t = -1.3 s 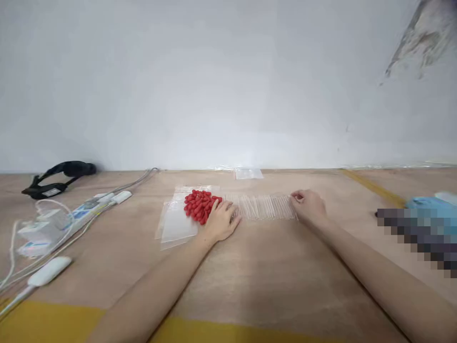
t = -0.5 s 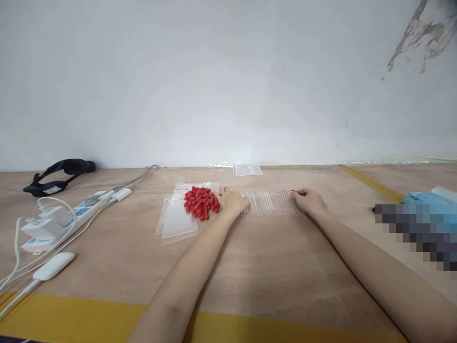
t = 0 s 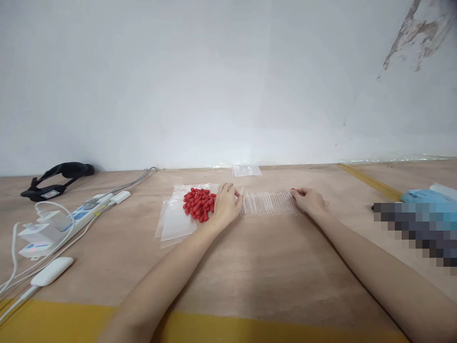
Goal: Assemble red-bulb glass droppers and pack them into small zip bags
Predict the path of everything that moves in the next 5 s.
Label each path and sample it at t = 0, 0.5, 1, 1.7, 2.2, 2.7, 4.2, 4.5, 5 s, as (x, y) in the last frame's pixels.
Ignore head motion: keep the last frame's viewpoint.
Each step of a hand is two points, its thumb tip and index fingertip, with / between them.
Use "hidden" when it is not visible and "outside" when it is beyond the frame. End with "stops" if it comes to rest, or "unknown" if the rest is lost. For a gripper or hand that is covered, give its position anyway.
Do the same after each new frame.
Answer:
red rubber bulb: hidden (291, 183) (258, 209) (256, 211) (257, 212) (257, 215) (261, 205) (297, 170) hidden
clear glass dropper tube: hidden (240, 211) (245, 212) (245, 212) (246, 214) (246, 216) (249, 212) (290, 184) (306, 204)
left hand: (241, 195)/(239, 197) (240, 213)/(241, 213) (241, 215)/(243, 215) (242, 216)/(244, 217) (236, 216)/(245, 220) (238, 217)/(246, 219) (246, 217)/(248, 212) (240, 213)/(239, 198) (242, 217)/(242, 202)
right hand: (292, 191)/(294, 194) (290, 184)/(293, 180) (257, 214)/(263, 213) (256, 214)/(251, 212) (256, 215)/(252, 215) (256, 217)/(250, 217) (252, 210)/(253, 202) (291, 172)/(292, 167) (298, 191)/(301, 189)

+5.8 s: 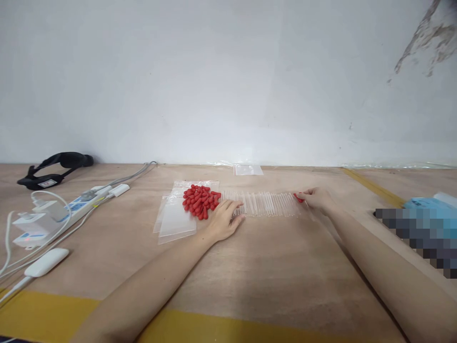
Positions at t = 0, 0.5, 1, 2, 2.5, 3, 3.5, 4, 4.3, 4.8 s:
red rubber bulb: (298, 198) (245, 208) (230, 203) (235, 206) (238, 212) (239, 216) (239, 215) (240, 218) (240, 216) (297, 190)
clear glass dropper tube: hidden hidden hidden (249, 208) (249, 212) (250, 216) (250, 216) (250, 219) (250, 217) (304, 198)
left hand: (243, 215)/(244, 206) (249, 209)/(251, 208) (235, 205)/(236, 200) (240, 208)/(240, 207) (240, 212)/(242, 211) (242, 215)/(244, 217) (243, 217)/(244, 217) (245, 220)/(245, 220) (246, 220)/(245, 216) (240, 216)/(242, 207)
right hand: (295, 194)/(300, 201) (252, 205)/(250, 212) (293, 200)/(297, 205) (256, 210)/(255, 212) (255, 213)/(252, 217) (257, 214)/(251, 217) (256, 215)/(254, 218) (253, 216)/(254, 226) (252, 216)/(255, 226) (299, 196)/(306, 205)

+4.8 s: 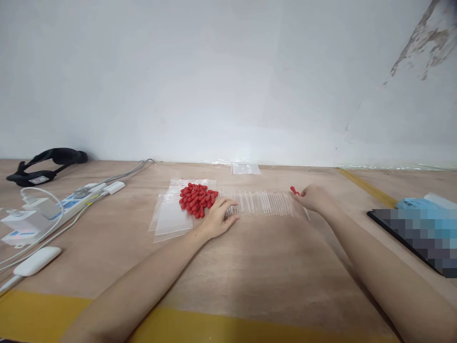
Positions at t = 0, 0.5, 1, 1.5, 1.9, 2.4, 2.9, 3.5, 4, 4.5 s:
red rubber bulb: hidden hidden hidden hidden hidden (208, 195) (236, 214) (238, 220) (238, 224) (242, 214)
clear glass dropper tube: (301, 198) (299, 207) stops
clear glass dropper tube: hidden hidden hidden (277, 189) (258, 204) (254, 210) (249, 215) (249, 221) (250, 224) (253, 219)
left hand: (237, 216)/(239, 206) (237, 216)/(240, 209) (235, 214)/(238, 209) (196, 182)/(191, 180) (189, 186)/(188, 184) (214, 194)/(214, 192) (239, 218)/(239, 213) (241, 221)/(244, 222) (243, 226)/(244, 228) (240, 224)/(241, 209)
right hand: (296, 196)/(302, 205) (297, 200)/(302, 203) (287, 203)/(293, 207) (278, 194)/(280, 199) (263, 212)/(258, 206) (261, 214)/(258, 215) (257, 219)/(253, 219) (256, 222)/(251, 224) (254, 224)/(253, 229) (259, 219)/(256, 226)

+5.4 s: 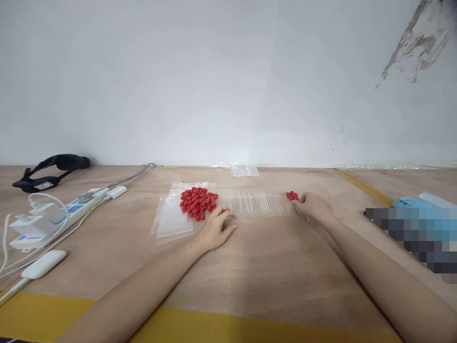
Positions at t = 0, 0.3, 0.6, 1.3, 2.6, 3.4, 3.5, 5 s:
red rubber bulb: hidden hidden hidden hidden (233, 214) (236, 227) (236, 227) (285, 196)
clear glass dropper tube: hidden hidden hidden (253, 210) (247, 216) (248, 226) (248, 227) hidden
left hand: (235, 226)/(238, 218) (233, 224)/(236, 218) (228, 213)/(228, 210) (193, 186)/(192, 185) (238, 218)/(237, 213) (242, 228)/(242, 228) (243, 228)/(242, 228) (232, 226)/(235, 219)
right hand: (295, 202)/(300, 206) (287, 204)/(292, 211) (288, 203)/(291, 206) (263, 214)/(256, 212) (254, 220)/(247, 218) (252, 227)/(253, 232) (252, 226)/(253, 233) (281, 202)/(286, 209)

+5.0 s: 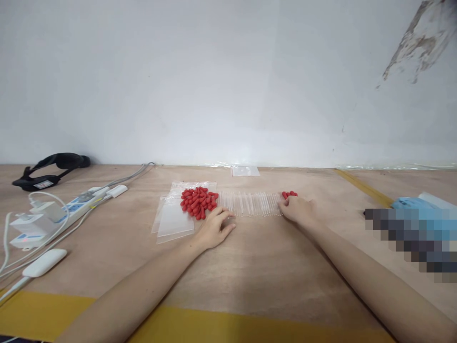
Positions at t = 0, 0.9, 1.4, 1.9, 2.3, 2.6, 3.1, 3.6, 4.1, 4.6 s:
red rubber bulb: hidden hidden (226, 206) (233, 214) (235, 218) (236, 225) (235, 228) (235, 224) (288, 192) (288, 193)
clear glass dropper tube: hidden (260, 205) (249, 210) (245, 218) (244, 221) (246, 225) (247, 227) (247, 226) (294, 205) hidden
left hand: (233, 225)/(236, 219) (188, 187)/(186, 187) (224, 207)/(227, 205) (236, 218)/(236, 214) (235, 220)/(237, 221) (237, 226)/(239, 229) (241, 230)/(240, 231) (238, 228)/(241, 217) (233, 226)/(236, 219) (234, 227)/(236, 223)
right hand: (282, 202)/(286, 209) (266, 205)/(268, 209) (258, 215)/(254, 215) (253, 223)/(250, 224) (252, 223)/(251, 229) (254, 224)/(253, 229) (252, 226)/(255, 233) (252, 225)/(256, 234) (293, 201)/(298, 208) (282, 202)/(285, 209)

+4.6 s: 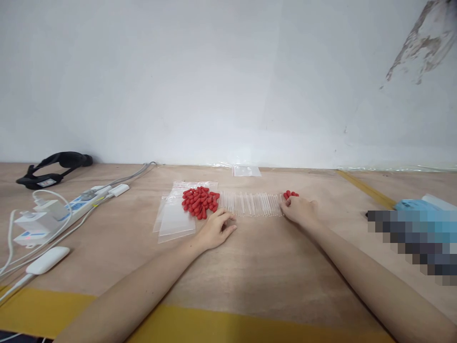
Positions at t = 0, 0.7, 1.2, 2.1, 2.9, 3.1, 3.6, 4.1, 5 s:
red rubber bulb: hidden hidden (193, 178) (237, 215) (237, 226) (238, 226) (255, 196) (291, 194) (291, 193)
clear glass dropper tube: hidden (259, 202) (255, 205) (249, 217) (249, 225) (249, 225) (267, 203) (298, 205) hidden
left hand: (235, 227)/(237, 223) (195, 186)/(190, 187) (191, 182)/(192, 176) (241, 218)/(240, 215) (243, 227)/(244, 227) (244, 228)/(244, 229) (237, 224)/(236, 207) (236, 225)/(238, 213) (227, 210)/(225, 211)
right hand: (283, 203)/(287, 210) (267, 208)/(267, 210) (266, 210)/(259, 208) (256, 220)/(252, 222) (255, 224)/(256, 232) (253, 225)/(256, 234) (270, 205)/(271, 214) (293, 201)/(300, 209) (285, 203)/(287, 209)

